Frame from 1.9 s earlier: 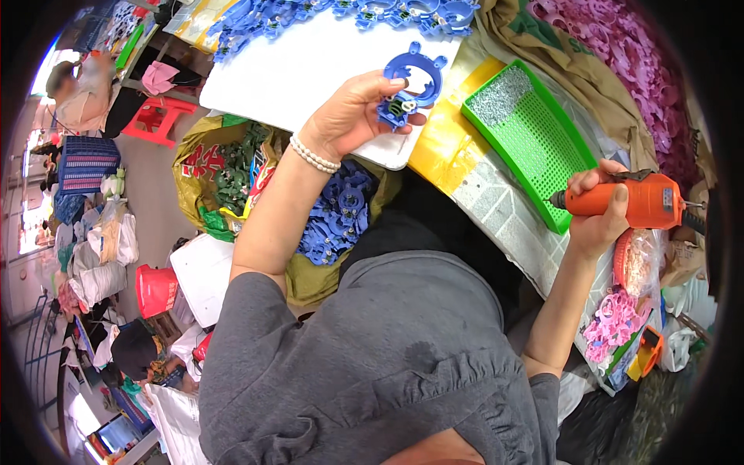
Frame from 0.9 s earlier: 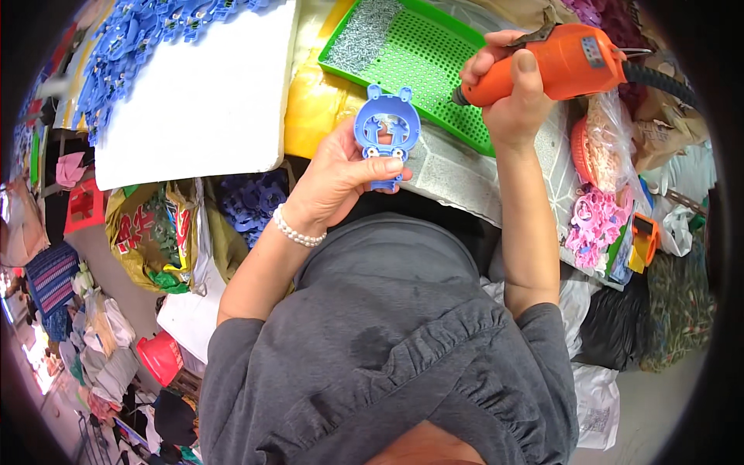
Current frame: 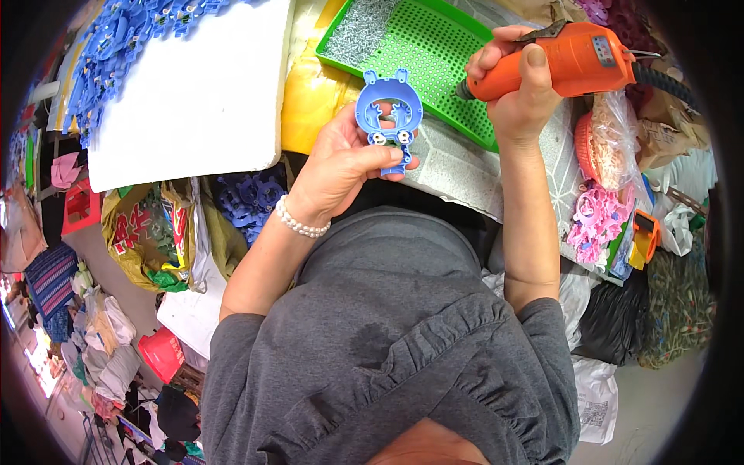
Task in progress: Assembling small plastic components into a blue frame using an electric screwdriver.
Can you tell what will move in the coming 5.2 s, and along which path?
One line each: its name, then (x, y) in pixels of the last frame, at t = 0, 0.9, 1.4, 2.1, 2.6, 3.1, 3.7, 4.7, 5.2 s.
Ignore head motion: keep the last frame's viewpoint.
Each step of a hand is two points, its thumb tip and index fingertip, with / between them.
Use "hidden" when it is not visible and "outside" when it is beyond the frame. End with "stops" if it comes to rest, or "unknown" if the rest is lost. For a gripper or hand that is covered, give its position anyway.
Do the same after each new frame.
orange electric screwdriver: (556, 63) (621, 140) (598, 179) (591, 199) (570, 65) (558, 57) (596, 87) (571, 177) (565, 180)
blue plastic frame with ears: (388, 117) (414, 117) (418, 118) (426, 122) (392, 106) (401, 103) (410, 113) (424, 114) (426, 119)
left hand: (403, 151)/(398, 111) (424, 151)/(418, 112) (428, 152)/(426, 114) (435, 158)/(428, 119) (412, 137)/(395, 99) (416, 136)/(399, 98) (422, 145)/(411, 109) (440, 150)/(425, 119) (428, 156)/(417, 123)
right hand: (535, 52)/(502, 32) (661, 161)/(579, 46) (645, 227)/(557, 79) (611, 245)/(533, 113) (551, 45)/(520, 28) (536, 38)/(507, 23) (617, 89)/(551, 27) (617, 226)/(514, 90) (646, 267)/(577, 106)

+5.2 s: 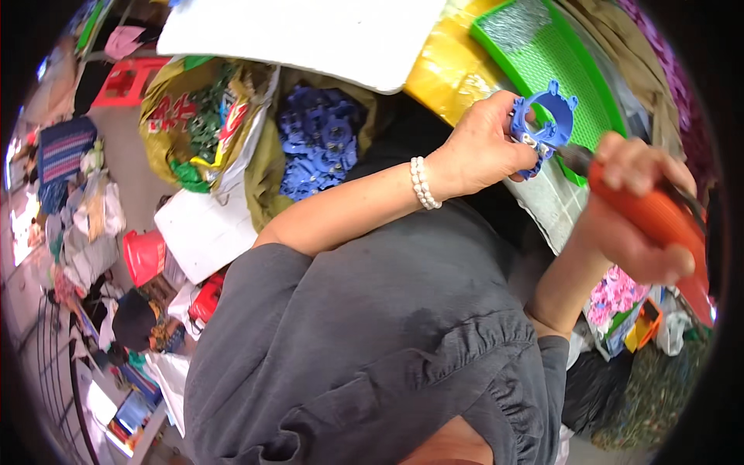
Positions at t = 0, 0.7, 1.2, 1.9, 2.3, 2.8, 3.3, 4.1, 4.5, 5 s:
orange electric screwdriver: (651, 215) (665, 189) (665, 184) (667, 173) (669, 135) (662, 122) (654, 126) (686, 204) (678, 202) (669, 208)
blue plastic frame with ears: hidden outside outside outside outside (538, 50) (547, 124) (549, 111) stops
left hand: (532, 156)/(531, 125) (319, 153)/(306, 133) outside outside outside (461, 59)/(463, 44) (522, 154)/(523, 118) (538, 143)/(533, 109) stops
right hand: (680, 305)/(677, 167) (677, 205)/(652, 129) (668, 182)/(648, 133) (664, 160)/(650, 127) (657, 111)/(650, 99) (644, 98)/(633, 80) (663, 133)/(623, 84) unknown

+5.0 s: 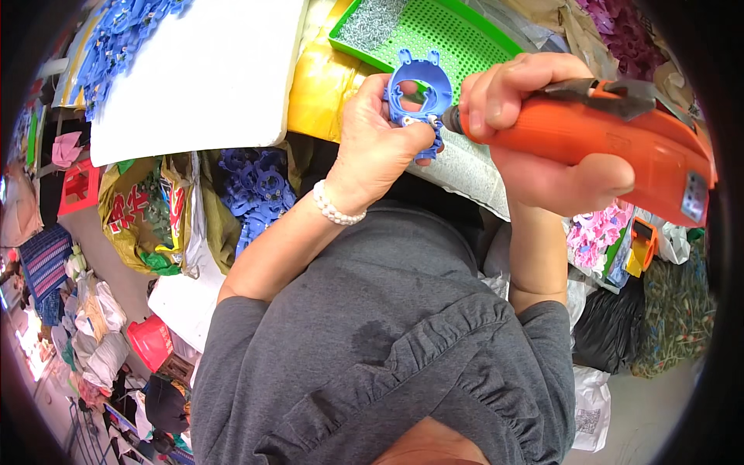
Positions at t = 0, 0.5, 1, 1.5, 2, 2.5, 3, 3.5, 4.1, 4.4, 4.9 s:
orange electric screwdriver: (591, 139) (600, 80) (561, 53) (558, 53) (604, 82) (598, 139) (589, 161) (601, 183) (589, 130) (591, 121) (600, 119)
blue plastic frame with ears: (418, 99) (400, 91) (407, 91) (411, 96) (414, 96) (434, 95) (435, 98) (429, 121) hidden hidden hidden
left hand: (430, 127)/(421, 89) (419, 119)/(401, 82) (429, 118)/(408, 80) (430, 123)/(413, 85) (431, 122)/(421, 84) (450, 127)/(435, 87) (455, 127)/(437, 96) (430, 159)/(418, 109) (246, 193)/(224, 173) (220, 36)/(208, 29) outside
right hand: (644, 228)/(524, 69) (637, 107)/(546, 23) (561, 43)/(509, 21) (556, 44)/(505, 22) (656, 121)/(566, 22) (666, 244)/(563, 56) (646, 246)/(547, 81) (662, 295)/(618, 120) (633, 180)/(552, 71) (621, 149)/(546, 64) (612, 130)/(557, 73)

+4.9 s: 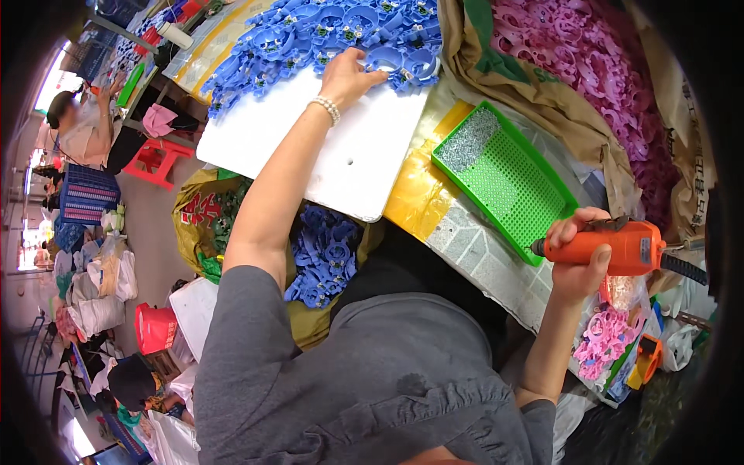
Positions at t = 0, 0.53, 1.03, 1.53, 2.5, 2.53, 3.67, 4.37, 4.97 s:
orange electric screwdriver: (604, 245) (599, 238) (600, 206) (584, 200) (597, 207) (600, 209) (575, 260) (574, 271) (587, 198)
blue plastic frame with ears: (382, 63) (359, 94) (447, 203) (473, 226) (472, 226) (473, 225) (476, 222) (479, 228) (467, 212)
left hand: (386, 77)/(363, 60) (370, 112)/(349, 87) (438, 219)/(446, 186) (471, 250)/(474, 217) (470, 249)/(469, 218) (470, 249)/(469, 218) (473, 243)/(472, 212) (477, 248)/(472, 216) (465, 234)/(461, 201)
right hand: (610, 252)/(582, 210) (606, 239)/(578, 203) (598, 203)/(573, 177) (581, 195)/(556, 171) (599, 201)/(566, 170) (608, 207)/(571, 170) (604, 291)/(547, 206) (593, 313)/(544, 225) (582, 190)/(558, 168)

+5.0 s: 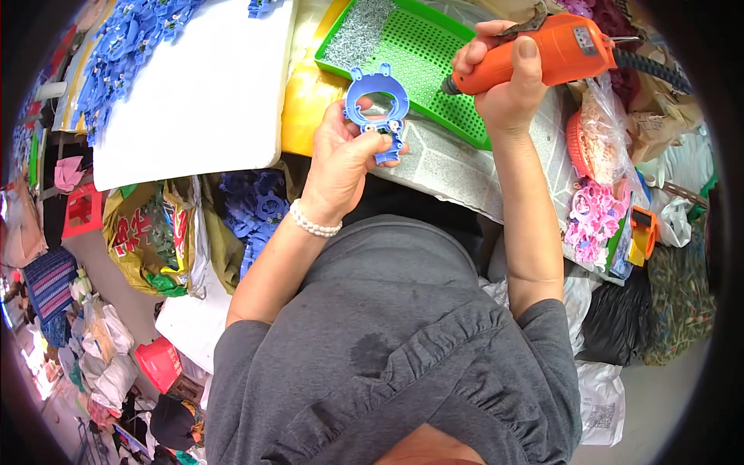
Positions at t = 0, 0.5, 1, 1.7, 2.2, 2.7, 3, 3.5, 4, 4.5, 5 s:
orange electric screwdriver: (536, 56) (526, 54) (551, 66) (552, 140) (543, 173) (565, 172) (550, 145) (567, 142) (560, 101) (551, 77) (540, 45)
blue plastic frame with ears: (377, 109) (383, 110) (395, 116) (410, 119) (416, 121) (385, 154) (264, 205) hidden hidden hidden hidden
blue plastic frame with ears: (263, 6) (263, 6) (263, 6) (263, 6) (263, 6) (263, 6) (263, 6) (263, 6) outside (253, 1) (333, 104)
left hand: (387, 137)/(372, 101) (393, 136)/(377, 104) (404, 140)/(387, 106) (417, 147)/(403, 114) (430, 142)/(409, 116) (384, 188)/(369, 141) (274, 229)/(250, 195) (240, 209)/(224, 199) outside (255, 22)/(244, 8) (349, 159)/(337, 98)
right hand: (527, 45)/(484, 29) (514, 38)/(476, 29) (569, 58)/(501, 24) (627, 204)/(500, 64) (576, 232)/(479, 103) (651, 253)/(584, 112) (637, 198)/(543, 83) (594, 165)/(524, 87) (554, 96)/(515, 58) (521, 64)/(508, 52) (521, 25)/(497, 22)

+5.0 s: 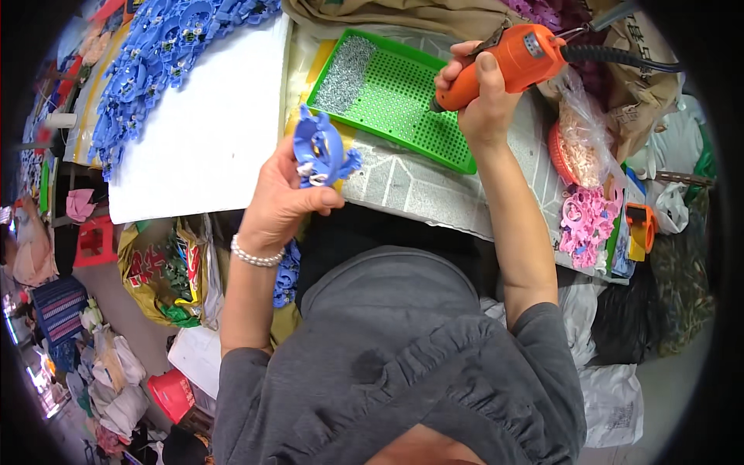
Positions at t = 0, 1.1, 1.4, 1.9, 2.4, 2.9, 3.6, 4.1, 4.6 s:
orange electric screwdriver: (502, 66) (499, 66) (520, 75) (508, 154) (496, 152) (487, 165) (517, 84) (496, 78) (491, 78)
blue plastic frame with ears: (322, 150) (362, 167) (359, 164) (364, 161) (364, 162) (364, 168) (351, 164) (366, 165) (370, 170)
left hand: (341, 196)/(328, 141) (372, 198)/(367, 154) (379, 192)/(368, 155) (389, 185)/(373, 152) (391, 184)/(374, 154) (392, 186)/(374, 160) (375, 178)/(358, 150) (387, 186)/(374, 155) (392, 188)/(377, 157)
right hand: (482, 52)/(463, 51) (489, 53)/(457, 45) (530, 64)/(468, 45) (592, 205)/(454, 97) (560, 187)/(436, 108) (513, 179)/(414, 122) (520, 71)/(464, 54) (483, 64)/(453, 57) (475, 65)/(450, 58)

